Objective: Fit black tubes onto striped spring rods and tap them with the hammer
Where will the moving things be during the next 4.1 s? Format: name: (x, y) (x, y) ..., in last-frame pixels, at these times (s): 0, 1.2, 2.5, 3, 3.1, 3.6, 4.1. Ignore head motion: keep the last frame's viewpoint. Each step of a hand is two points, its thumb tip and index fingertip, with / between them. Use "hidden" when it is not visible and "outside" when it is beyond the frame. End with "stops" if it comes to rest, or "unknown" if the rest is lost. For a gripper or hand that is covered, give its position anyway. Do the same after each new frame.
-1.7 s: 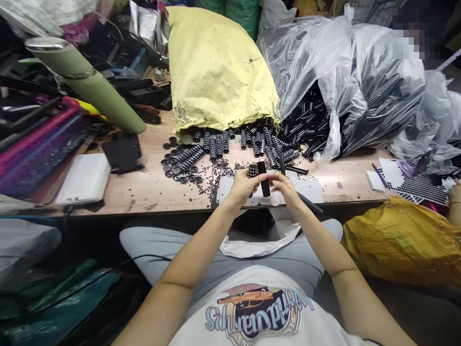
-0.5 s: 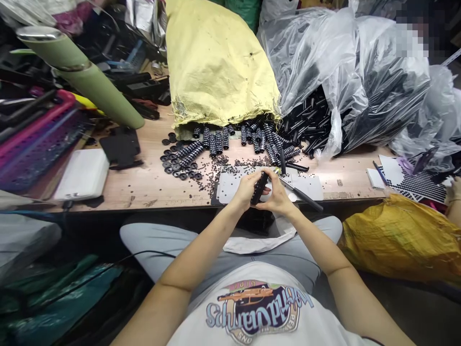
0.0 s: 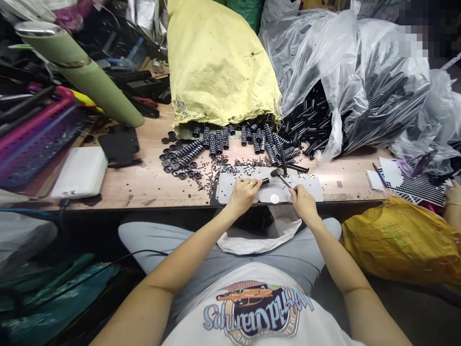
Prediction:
small hammer: (290, 187) (312, 190) stops
striped spring rod: (225, 138) (225, 138) hidden (259, 185) (261, 187) (261, 190) (262, 183)
black tube: hidden hidden (272, 191) (264, 185) (264, 186) (265, 186) (268, 182)
left hand: (254, 188)/(263, 181) (290, 165)/(287, 173) unknown
right hand: (292, 189)/(293, 191) (310, 187)/(316, 187) (264, 201)/(278, 175) (260, 203)/(264, 165) (259, 203)/(264, 166) (259, 204)/(266, 170) (313, 193)/(317, 191)

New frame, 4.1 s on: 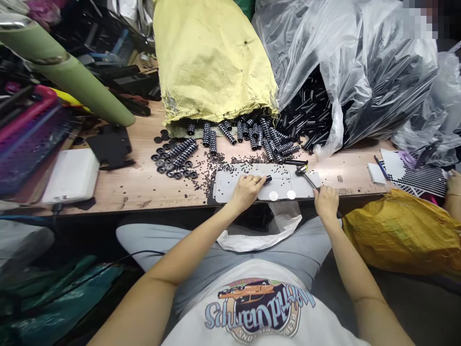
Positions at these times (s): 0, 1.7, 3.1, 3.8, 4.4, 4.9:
small hammer: (314, 186) (296, 188) (296, 188) (294, 185) (259, 199) (288, 181)
striped spring rod: hidden hidden (255, 185) (260, 184) (258, 187) (244, 204)
black tube: (295, 162) (296, 155) (259, 182) (267, 181) (255, 192) (246, 201)
right hand: (313, 189)/(316, 187) (300, 164)/(296, 163) (255, 201)/(256, 162) (299, 189)/(301, 192) (272, 201)/(272, 204) (297, 182)/(299, 184)

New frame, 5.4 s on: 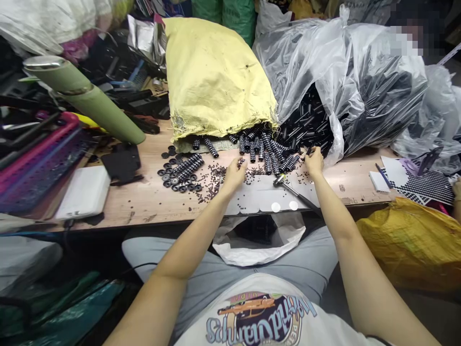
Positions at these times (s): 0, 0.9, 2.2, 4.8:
striped spring rod: hidden (256, 188) (257, 201) hidden
black tube: (311, 151) (272, 191) (262, 198) hidden
right hand: (306, 155)/(310, 149) (263, 209)/(274, 171) (256, 223)/(261, 180) (295, 174)/(295, 171)

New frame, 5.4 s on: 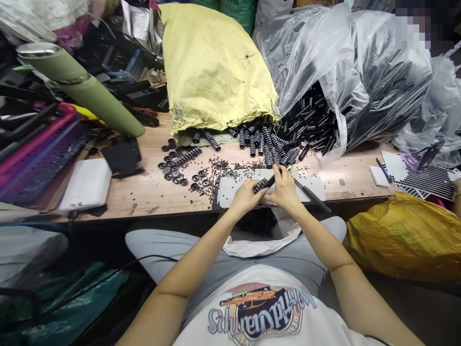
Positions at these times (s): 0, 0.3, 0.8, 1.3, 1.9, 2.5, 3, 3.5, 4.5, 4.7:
small hammer: (308, 191) (308, 191) (308, 191) (308, 191) (308, 191) (299, 187) (276, 198) (309, 184) (315, 192) (315, 192)
striped spring rod: (260, 185) (244, 191) (249, 185) (255, 192) (259, 195) (264, 188) (260, 192) (277, 224) hidden hidden
black tube: (272, 180) (271, 195) (277, 192) (263, 193) (263, 193) (272, 186) (255, 192) (275, 223) hidden hidden
striped spring rod: hidden hidden hidden hidden hidden hidden hidden hidden (256, 176) (256, 186)
left hand: (266, 189)/(263, 185) (239, 198)/(241, 189) (245, 167)/(252, 169) (257, 172)/(263, 170) (264, 174)/(269, 180) (263, 192)/(271, 186) (278, 202)/(276, 184) (230, 170)/(232, 166) (273, 177)/(263, 183) (266, 171)/(267, 173)
right hand: (266, 192)/(274, 166) (264, 204)/(278, 178) (265, 207)/(281, 174) (258, 213)/(263, 171) (257, 210)/(263, 174) (303, 193)/(304, 195) (279, 202)/(279, 211) (312, 186)/(316, 190) (263, 187)/(268, 161) (261, 199)/(272, 160)

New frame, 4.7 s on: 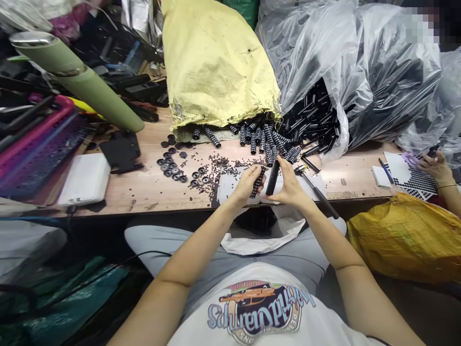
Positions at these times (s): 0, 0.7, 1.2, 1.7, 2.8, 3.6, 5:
small hammer: (317, 191) (317, 191) (317, 191) (292, 186) (285, 181) (303, 194) (303, 194)
striped spring rod: (256, 184) (260, 191) (264, 183) (267, 179) (268, 188) hidden hidden
black tube: (273, 177) (266, 188) (271, 181) (270, 180) (272, 188) hidden hidden
black tube: hidden hidden hidden hidden hidden (277, 178) (261, 189)
left hand: (266, 168)/(267, 171) (266, 172)/(268, 176) (264, 189)/(270, 180) (265, 184)/(266, 173) (274, 190)/(275, 186) unknown
right hand: (261, 197)/(273, 158) (254, 214)/(267, 166) (279, 191)/(287, 174) (292, 186)/(293, 197) (288, 186)/(292, 192) (287, 179)/(283, 178) (252, 213)/(260, 167)

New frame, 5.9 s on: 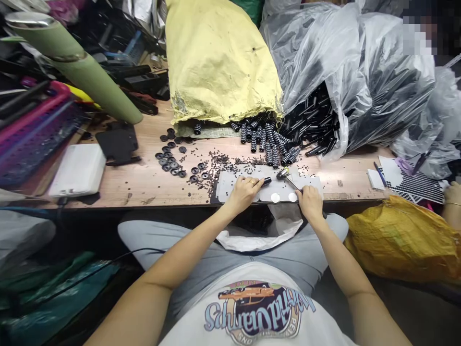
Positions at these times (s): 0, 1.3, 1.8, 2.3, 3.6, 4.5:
striped spring rod: (197, 128) (197, 128) (212, 123) (254, 165) (260, 189) (258, 184)
black tube: hidden hidden (310, 155) (292, 153) (264, 185) (263, 182)
left hand: (256, 188)/(266, 180) (229, 148)/(227, 142) (214, 135)/(210, 124) (267, 168)/(263, 164) (267, 175)/(269, 173) (274, 196)/(272, 180)
right hand: (298, 190)/(301, 191) (296, 186)/(300, 191) (311, 158)/(310, 153) (294, 153)/(293, 151) (256, 200)/(263, 166) (290, 194)/(285, 201)

